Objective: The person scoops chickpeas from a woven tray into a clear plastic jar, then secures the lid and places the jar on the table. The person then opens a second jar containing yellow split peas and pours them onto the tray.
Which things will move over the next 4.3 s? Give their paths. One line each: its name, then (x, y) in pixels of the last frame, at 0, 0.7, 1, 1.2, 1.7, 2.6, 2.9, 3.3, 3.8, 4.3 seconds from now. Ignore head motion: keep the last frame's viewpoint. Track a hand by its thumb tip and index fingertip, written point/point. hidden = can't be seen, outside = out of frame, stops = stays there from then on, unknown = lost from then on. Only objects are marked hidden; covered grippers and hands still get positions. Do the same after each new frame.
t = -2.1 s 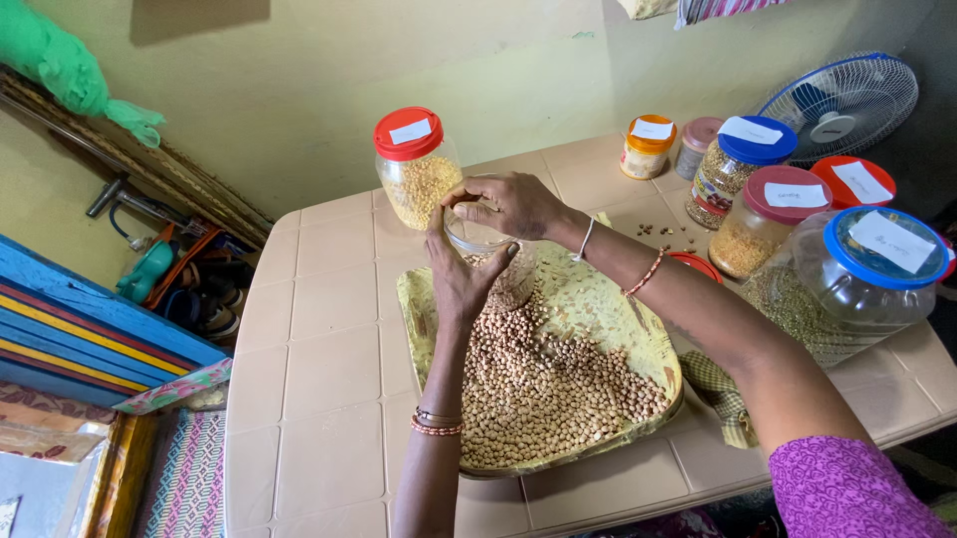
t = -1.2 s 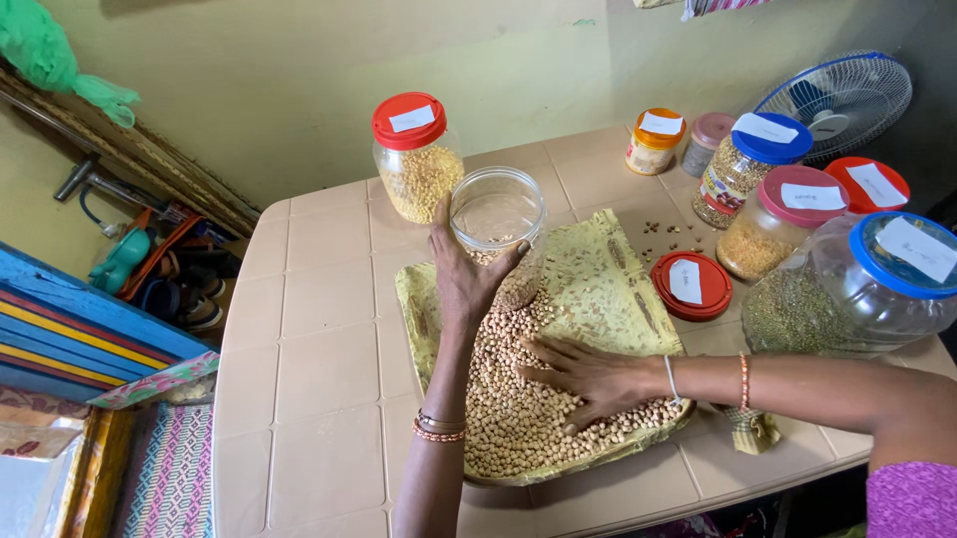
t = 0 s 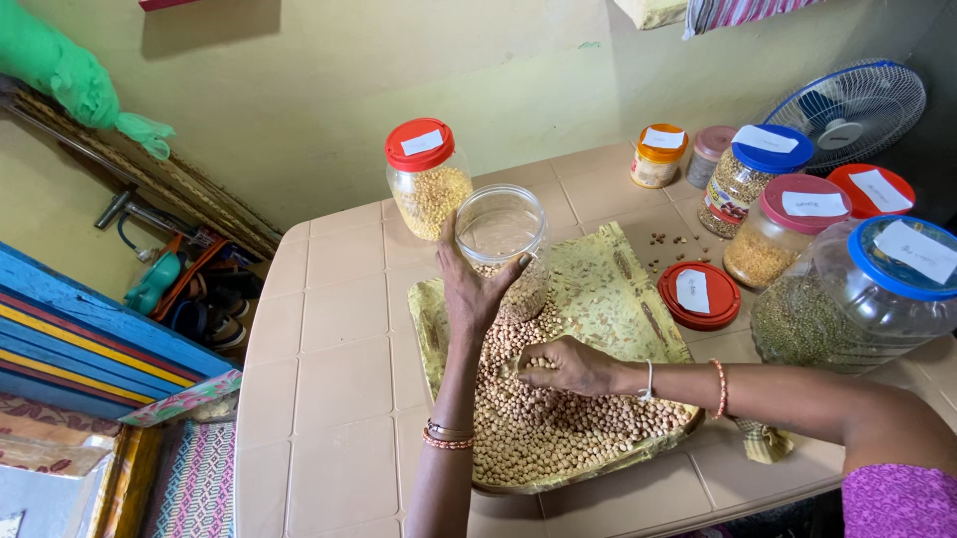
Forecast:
chickpeas: (538, 366) (518, 222) (501, 207) (492, 196) (478, 227) (548, 411) (543, 406) (534, 412) (529, 405) (518, 388)
right hand: (520, 380)/(518, 379) (493, 226)/(490, 235) (474, 212)/(477, 220) (463, 203)/(469, 201) (466, 233)/(474, 224) (591, 416)/(544, 363) (593, 456)/(537, 395) (549, 468)/(497, 449) (507, 440)/(503, 423) (500, 402)/(509, 392)

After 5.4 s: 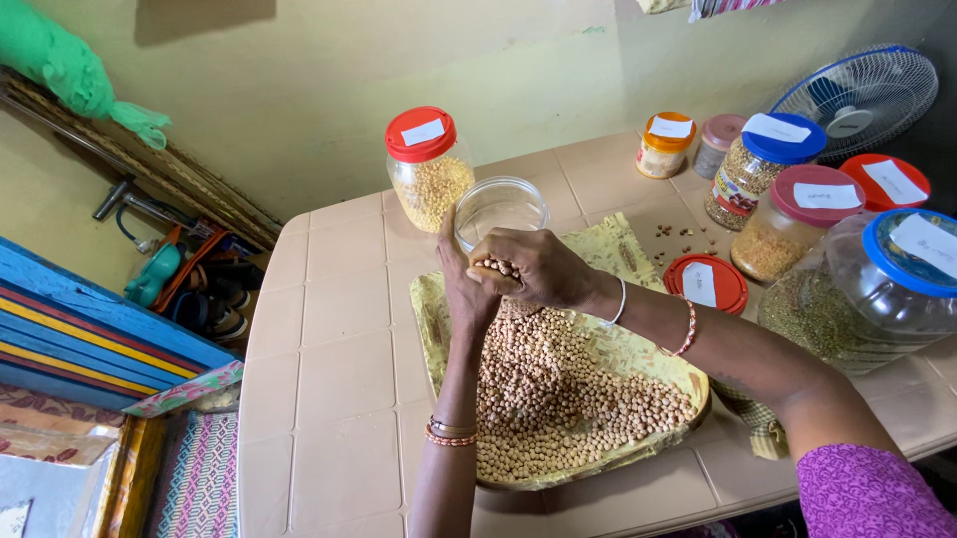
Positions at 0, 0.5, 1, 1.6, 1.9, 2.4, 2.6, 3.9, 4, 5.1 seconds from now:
clear plastic jar: (504, 233) (505, 250) (506, 254) (505, 257) (501, 247) stops
chickpeas: (496, 269) (504, 220) (484, 219) (474, 208) (544, 403) (544, 401) (543, 400) (529, 393) (526, 390) (512, 180)
left hand: (494, 250)/(448, 208) (526, 258)/(452, 206) stops
right hand: (477, 277)/(480, 263) (483, 222)/(488, 209) (478, 227)/(487, 216) (466, 218)/(474, 214) (546, 332)/(528, 303) (575, 437)/(530, 357) (553, 439)/(508, 372) (504, 420)/(507, 398) (503, 410)/(509, 392) (485, 186)/(495, 181)

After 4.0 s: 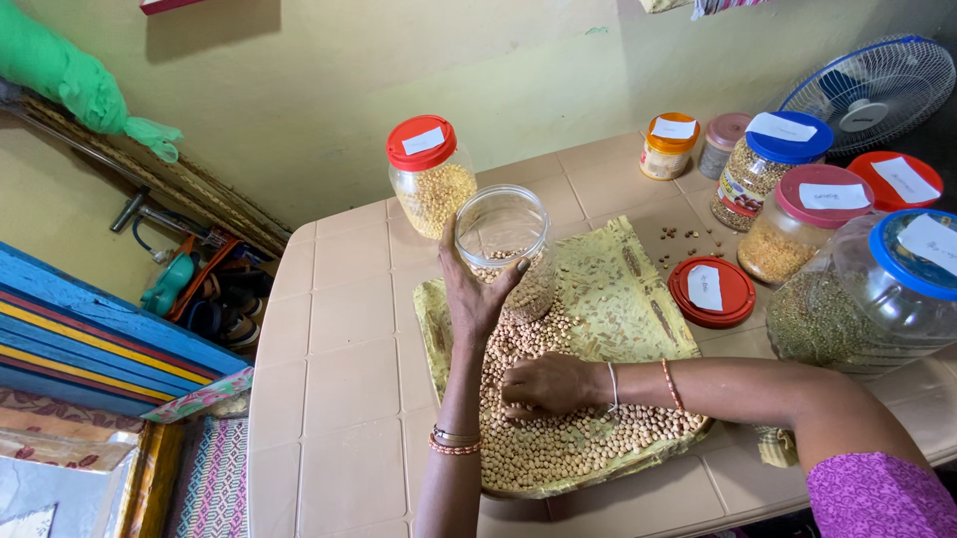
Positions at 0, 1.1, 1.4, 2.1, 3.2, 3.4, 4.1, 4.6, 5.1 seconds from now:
chickpeas: (532, 398) (512, 189) (502, 188) (480, 213) (557, 409) (557, 409) (556, 405) (558, 402) (554, 408)
right hand: (509, 417)/(516, 399) (485, 196)/(495, 190) (477, 195)/(488, 190) (463, 224)/(475, 215) (570, 302)/(558, 286) (597, 355)/(584, 324) (628, 417)/(602, 358) (616, 426)/(596, 378) (613, 444)/(588, 408)

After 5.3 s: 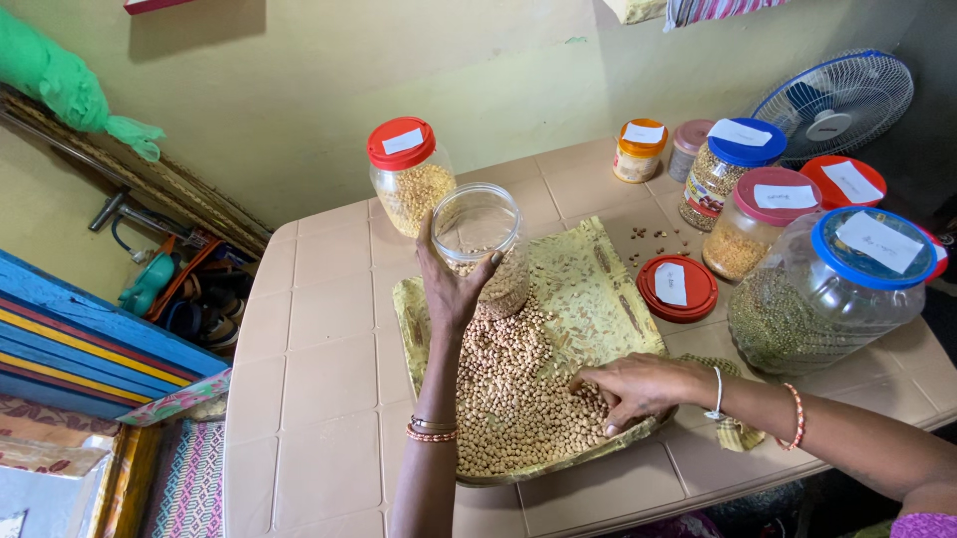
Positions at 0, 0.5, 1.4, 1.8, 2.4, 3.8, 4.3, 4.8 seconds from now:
chickpeas: (529, 399) (526, 397) (522, 393) (521, 392) (517, 396) (510, 395) (505, 356) (503, 307)
right hand: (612, 436)/(579, 385) (579, 425)/(559, 421) (535, 395)/(512, 336) (530, 375)/(517, 318) (564, 446)/(512, 376) (490, 420)/(488, 402) (488, 377)/(485, 362) (485, 322)/(485, 315)

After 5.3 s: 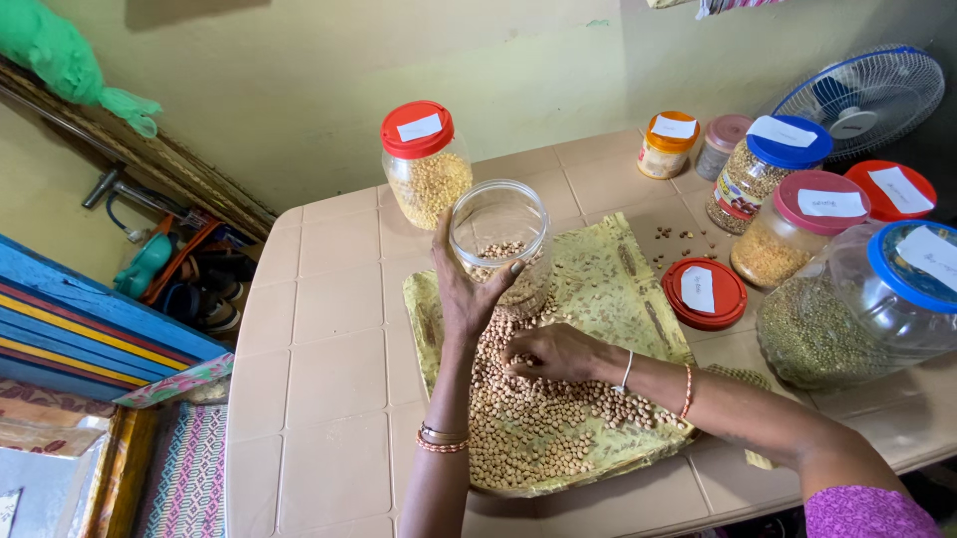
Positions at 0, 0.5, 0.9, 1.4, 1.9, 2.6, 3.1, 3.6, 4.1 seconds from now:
chickpeas: (526, 363) (531, 369) (540, 377) (531, 396) (522, 390) (504, 209) (490, 224) (531, 389) (535, 394)
left hand: (525, 266)/(443, 209) (524, 276)/(446, 215) (521, 271)/(443, 212) (523, 266)/(448, 208) (524, 265)/(448, 208) (529, 273)/(454, 212) (531, 277)/(457, 212) (493, 302)/(460, 255) (539, 421)/(510, 340)
right hand: (507, 373)/(513, 364) (515, 349)/(519, 339) (561, 355)/(555, 326) (533, 445)/(484, 363) (503, 421)/(504, 401) (489, 225)/(493, 209) (480, 242)/(481, 219) (480, 230)/(480, 223) (518, 299)/(494, 258)

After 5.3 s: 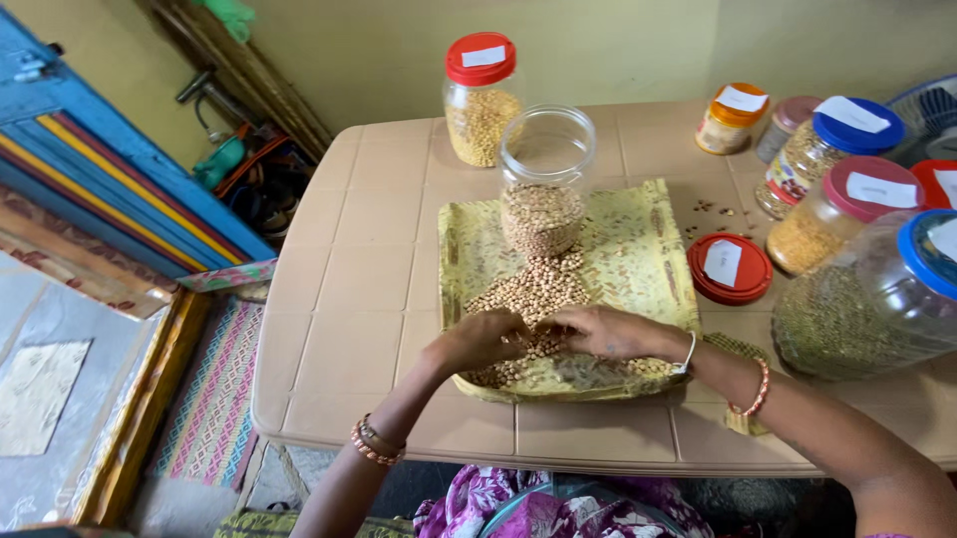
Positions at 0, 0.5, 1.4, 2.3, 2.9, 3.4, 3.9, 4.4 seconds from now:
chickpeas: (532, 317) (542, 328) (573, 300) (624, 157) (554, 95) (536, 331) (525, 340) (524, 342)
left hand: (522, 350)/(523, 334) (520, 374)/(505, 294) (559, 302)/(566, 277) (505, 249)/(469, 204) (521, 270)/(497, 230) (502, 323)/(497, 281) (506, 300)/(506, 270) (521, 333)/(515, 303)
right hand: (567, 349)/(547, 322) (589, 366)/(587, 303) (605, 270)/(565, 286) (660, 129)/(635, 124) (547, 81)/(531, 97) (614, 197)/(607, 190) (541, 313)/(538, 283) (541, 345)/(519, 301)

